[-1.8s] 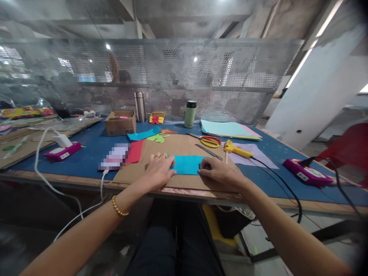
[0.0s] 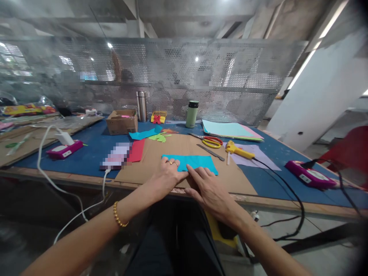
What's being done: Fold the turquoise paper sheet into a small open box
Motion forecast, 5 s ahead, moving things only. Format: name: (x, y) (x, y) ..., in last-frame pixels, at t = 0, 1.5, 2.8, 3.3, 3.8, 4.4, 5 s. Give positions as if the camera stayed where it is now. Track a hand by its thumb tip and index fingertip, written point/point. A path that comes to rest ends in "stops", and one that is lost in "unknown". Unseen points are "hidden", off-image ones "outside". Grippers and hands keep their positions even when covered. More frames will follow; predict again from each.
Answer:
left hand: (183, 179)/(184, 174) (159, 169)/(163, 168) (172, 188)/(181, 174) (177, 198)/(184, 175) (186, 200)/(190, 173) (185, 202)/(193, 175) (186, 202)/(194, 174)
right hand: (184, 188)/(183, 168) (180, 192)/(178, 174) (179, 192)/(181, 175) (212, 187)/(224, 183) (195, 190)/(198, 178) (201, 174)/(213, 182) (210, 179)/(219, 182)

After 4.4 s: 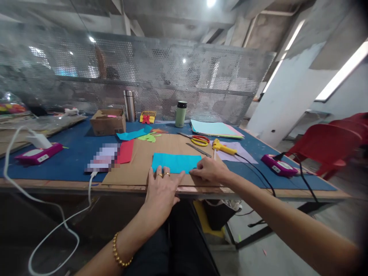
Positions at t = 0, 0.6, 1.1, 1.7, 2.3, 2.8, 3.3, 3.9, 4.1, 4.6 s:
left hand: (177, 198)/(183, 171) (177, 198)/(184, 171) (177, 198)/(184, 171) (187, 173)/(180, 171) (188, 167)/(183, 163) (171, 175)/(166, 171) (153, 174)/(147, 170) (153, 161)/(150, 161) (187, 189)/(186, 172) (185, 193)/(182, 173)
right hand: (191, 170)/(202, 177) (199, 175)/(207, 177) (209, 173)/(218, 175) (192, 170)/(200, 173) (192, 170)/(200, 175) (191, 169)/(201, 174) (190, 170)/(201, 174) (190, 169)/(201, 174) (193, 168)/(200, 172) (204, 179)/(201, 180)

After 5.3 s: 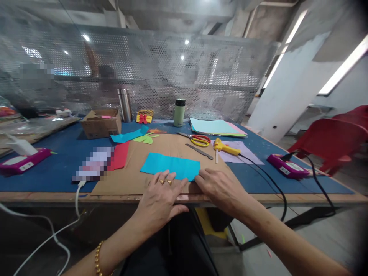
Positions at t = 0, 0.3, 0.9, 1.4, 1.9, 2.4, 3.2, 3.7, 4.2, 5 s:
left hand: (187, 208)/(187, 180) (186, 210)/(187, 179) (185, 207)/(186, 179) (185, 205)/(186, 179) (185, 204)/(186, 179) (185, 204)/(186, 179) (197, 206)/(189, 176) stops
right hand: (199, 186)/(201, 187) (201, 185)/(202, 187) (192, 170)/(193, 172) (190, 170)/(192, 171) (189, 170)/(191, 170) (190, 168)/(191, 170) (191, 168)/(194, 165) (193, 183)/(194, 184) (193, 179)/(190, 178) (201, 182)/(194, 178)

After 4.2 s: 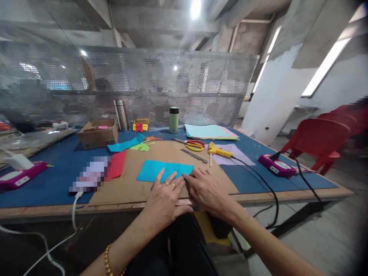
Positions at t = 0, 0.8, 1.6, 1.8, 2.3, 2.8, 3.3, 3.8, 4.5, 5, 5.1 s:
left hand: (194, 210)/(188, 181) (193, 210)/(188, 182) (192, 211)/(188, 183) (193, 211)/(188, 183) (193, 211)/(188, 183) (185, 181)/(188, 184) (176, 191)/(183, 192) (181, 195)/(184, 187) (177, 191)/(181, 185) (174, 194)/(179, 189) (161, 191)/(163, 178)
right hand: (188, 183)/(186, 183) (196, 185)/(190, 182) (188, 179)/(193, 179) (192, 177)/(196, 177) (196, 178)/(190, 180) (198, 181)/(189, 181) (197, 180)/(189, 180) (197, 182)/(189, 180) (188, 175)/(193, 173) (178, 199)/(176, 191) (181, 202)/(181, 191)

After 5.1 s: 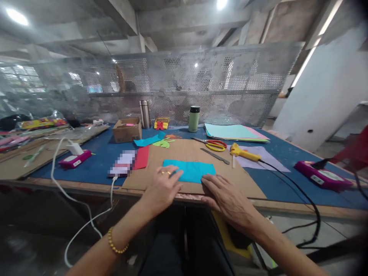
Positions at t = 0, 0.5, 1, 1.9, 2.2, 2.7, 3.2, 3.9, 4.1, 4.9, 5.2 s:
folded turquoise paper sheet: (188, 172) (195, 176) stops
left hand: (182, 185)/(184, 174) (184, 199)/(186, 183) (182, 196)/(184, 187) (182, 178)/(179, 185) (184, 177)/(182, 180) (184, 176)/(182, 179) (184, 175)/(183, 179) (184, 175)/(183, 179) (184, 175)/(182, 179) (184, 176)/(183, 177) (183, 176)/(183, 176)
right hand: (202, 198)/(201, 189) (206, 192)/(206, 180) (191, 198)/(188, 190) stops

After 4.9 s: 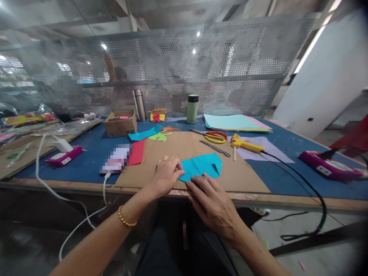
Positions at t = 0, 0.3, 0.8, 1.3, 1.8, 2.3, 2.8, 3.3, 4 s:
left hand: (183, 170)/(181, 172) (181, 170)/(181, 170) (180, 170)/(181, 169) (180, 186)/(186, 179) (179, 200)/(183, 179) (179, 199)/(178, 178) (182, 196)/(180, 181) (177, 198)/(176, 181) (186, 182)/(176, 179)
right hand: (193, 196)/(185, 184) (190, 196)/(185, 185) (181, 186)/(185, 184) (179, 192)/(186, 188) (180, 192)/(184, 185) (181, 193)/(185, 186) (180, 194)/(185, 186) (186, 194)/(187, 190) (190, 195)/(187, 191)

